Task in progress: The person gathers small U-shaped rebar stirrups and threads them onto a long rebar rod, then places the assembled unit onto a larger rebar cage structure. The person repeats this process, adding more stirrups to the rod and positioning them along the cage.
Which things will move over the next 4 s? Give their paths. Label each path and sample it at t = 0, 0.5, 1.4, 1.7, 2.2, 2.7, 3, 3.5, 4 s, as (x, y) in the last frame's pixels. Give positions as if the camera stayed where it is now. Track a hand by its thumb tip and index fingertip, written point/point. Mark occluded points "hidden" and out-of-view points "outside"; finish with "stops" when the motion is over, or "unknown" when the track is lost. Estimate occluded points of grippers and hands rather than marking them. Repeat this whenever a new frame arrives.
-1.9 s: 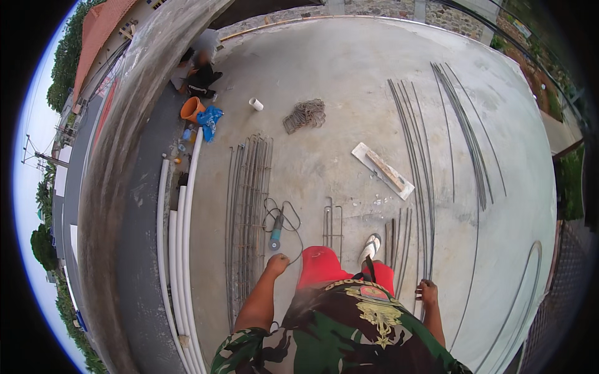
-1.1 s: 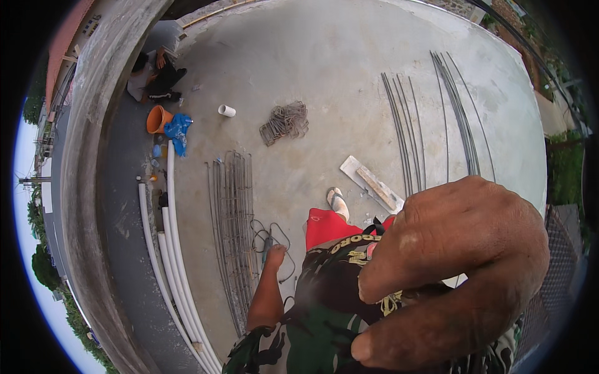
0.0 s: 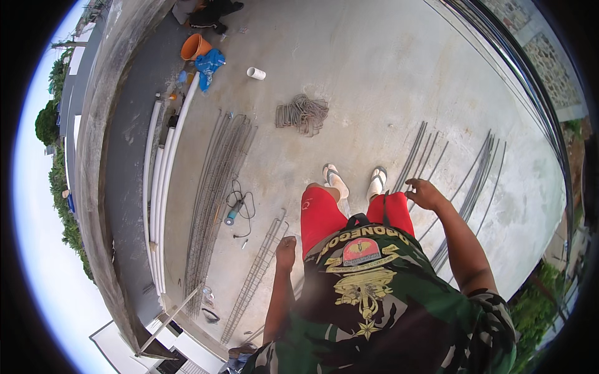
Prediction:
left hand: (294, 240)/(294, 238) (303, 198)/(304, 198) (339, 178)/(341, 179) (378, 187)/(382, 187) (377, 180)/(379, 180) (351, 174)/(353, 174) (308, 147)/(310, 146) (314, 104)/(318, 104) (301, 109)/(299, 112)
right hand: (407, 195)/(408, 183) (419, 191)/(420, 192) (402, 71)/(400, 76) (370, 44)/(371, 46) (336, 69)/(336, 72) (337, 46)/(337, 51) (311, 33)/(312, 38) (296, 93)/(298, 93) (305, 119)/(298, 116)

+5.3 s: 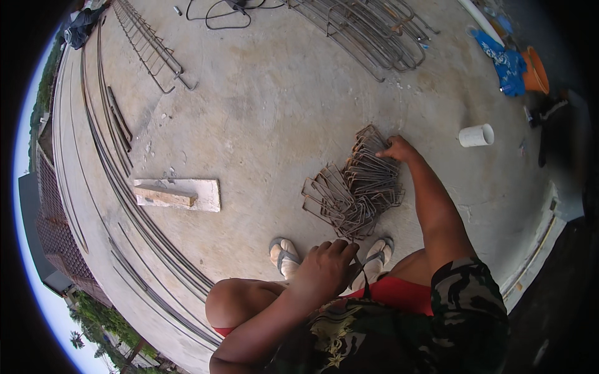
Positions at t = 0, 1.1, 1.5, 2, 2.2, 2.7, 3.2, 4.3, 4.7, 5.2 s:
bunch of rebar stirrups: (371, 154) (376, 145) (350, 160) (341, 144) (333, 159) (324, 190) (320, 190) (280, 172) (255, 173) (251, 167)
left hand: (355, 266)/(355, 248) (351, 202)/(347, 186) (346, 212)/(342, 195) (337, 165)/(295, 131) (338, 165)/(309, 133) (301, 157)/(337, 164) (308, 162)/(321, 175) (282, 168)/(275, 145) (243, 152)/(253, 145) (240, 135)/(250, 127)
right hand: (378, 158)/(388, 140) (385, 154)/(383, 154) (375, 157)/(376, 165) (351, 181)/(343, 175) (342, 206)/(335, 198) (372, 182)/(358, 179) (364, 188)/(355, 189) (340, 168)/(344, 164) (355, 174)/(366, 173) (377, 145)/(378, 142)

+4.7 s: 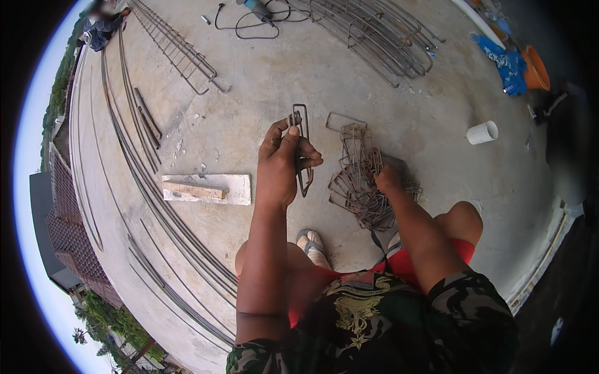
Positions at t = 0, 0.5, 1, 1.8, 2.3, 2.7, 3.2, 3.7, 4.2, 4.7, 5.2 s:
bunch of rebar stirrups: (302, 150) (298, 146) (307, 151) (302, 156) (288, 155) (325, 166) (337, 161) (347, 162) (320, 143) (320, 142) (283, 218)
left hand: (295, 131)/(301, 128) (292, 119)/(297, 115) (290, 134)/(298, 118) (299, 128)/(302, 127) (285, 128)/(292, 124) (328, 141)/(335, 138) (337, 137)/(345, 133) (338, 138)/(346, 132) (316, 130)/(317, 122) (317, 140)/(324, 135) (276, 224)/(277, 210)
right hand: (375, 170)/(384, 169) (395, 135)/(396, 134) (376, 144)/(372, 133) (375, 138)/(383, 133) (396, 112)/(383, 100) (361, 145)/(349, 128) (373, 134)/(362, 116) (372, 126)/(366, 110) (333, 184)/(337, 166) (343, 174)/(341, 164) (359, 156)/(361, 151)

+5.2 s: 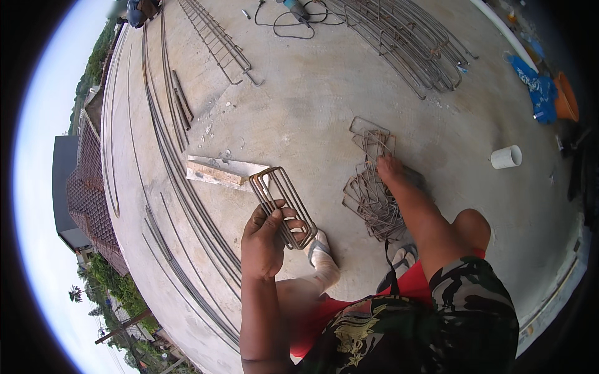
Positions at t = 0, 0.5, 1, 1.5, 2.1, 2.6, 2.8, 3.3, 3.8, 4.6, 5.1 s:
bunch of rebar stirrups: (283, 207) (273, 221) (288, 211) (222, 216) (306, 179) (291, 185) (287, 188) (300, 189) (295, 193) (299, 188) (301, 186)
left hand: (274, 210)/(279, 199) (263, 224)/(270, 212) (277, 210)/(280, 201) (226, 210)/(223, 198) (301, 178)/(305, 173) (288, 181)/(293, 175) (286, 184)/(292, 178) (305, 189)/(307, 181) (298, 191)/(298, 185) (299, 185)/(301, 180) (300, 181)/(305, 175)
right hand: (377, 164)/(380, 159) (376, 146)/(374, 145) (313, 247)/(316, 236) (366, 176)/(375, 171) (345, 165)/(346, 165) (322, 166)/(321, 165) (324, 175)/(317, 175) (348, 150)/(351, 139) (369, 154)/(376, 147) (394, 144)/(392, 149) (335, 187)/(333, 187)

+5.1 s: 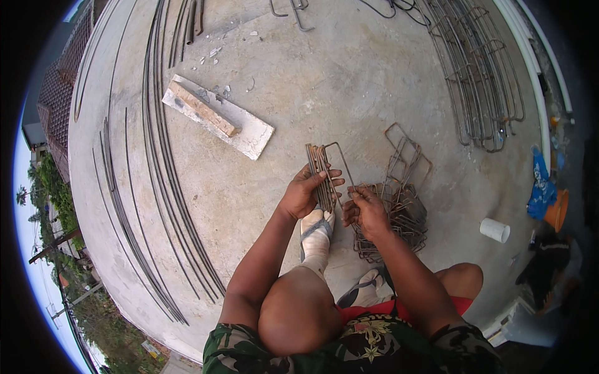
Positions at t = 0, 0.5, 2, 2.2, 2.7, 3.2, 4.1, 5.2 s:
bunch of rebar stirrups: (320, 177) (311, 184) (309, 187) (302, 189) (303, 182) (301, 181) (296, 190) (308, 178)
left hand: (323, 172)/(328, 165) (315, 181)/(318, 175) (317, 189)/(317, 183) (310, 193)/(310, 183) (311, 181)/(312, 172) (304, 178)/(308, 174) (302, 190)/(304, 183) (315, 175)/(318, 169)
right hand: (355, 193)/(349, 190) (385, 174)/(393, 173) (383, 157)/(388, 152) (389, 154)/(393, 151) (334, 196)/(338, 192) (332, 192)/(336, 189) (399, 153)/(402, 149) (321, 214)/(327, 188)

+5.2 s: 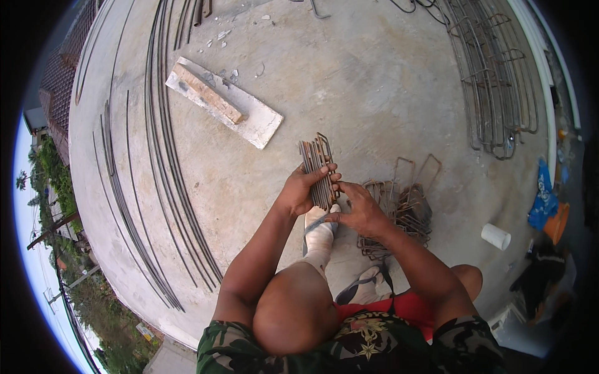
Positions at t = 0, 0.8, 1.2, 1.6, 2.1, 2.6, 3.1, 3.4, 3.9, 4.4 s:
rectangular rebar stirrup: (427, 174) (427, 174) (427, 174) (427, 174) (427, 174) (424, 162) (372, 158) (355, 177) (341, 178) hidden
left hand: (325, 169)/(329, 163) (321, 181)/(324, 173) (323, 179)/(328, 170) (320, 179)/(325, 169) (321, 182)/(323, 178) (320, 182)/(320, 177) (314, 175)/(316, 171) (314, 171)/(317, 165) (319, 180)/(324, 175) (318, 178)/(323, 171)
right hand: (330, 210)/(337, 184) (404, 184)/(414, 186) (394, 179)/(396, 179) (362, 187)/(365, 184) (380, 174)/(388, 169) (422, 173)/(422, 173) (401, 158)/(396, 153) (379, 171)/(370, 169) (354, 187)/(344, 175) (337, 203)/(337, 167)

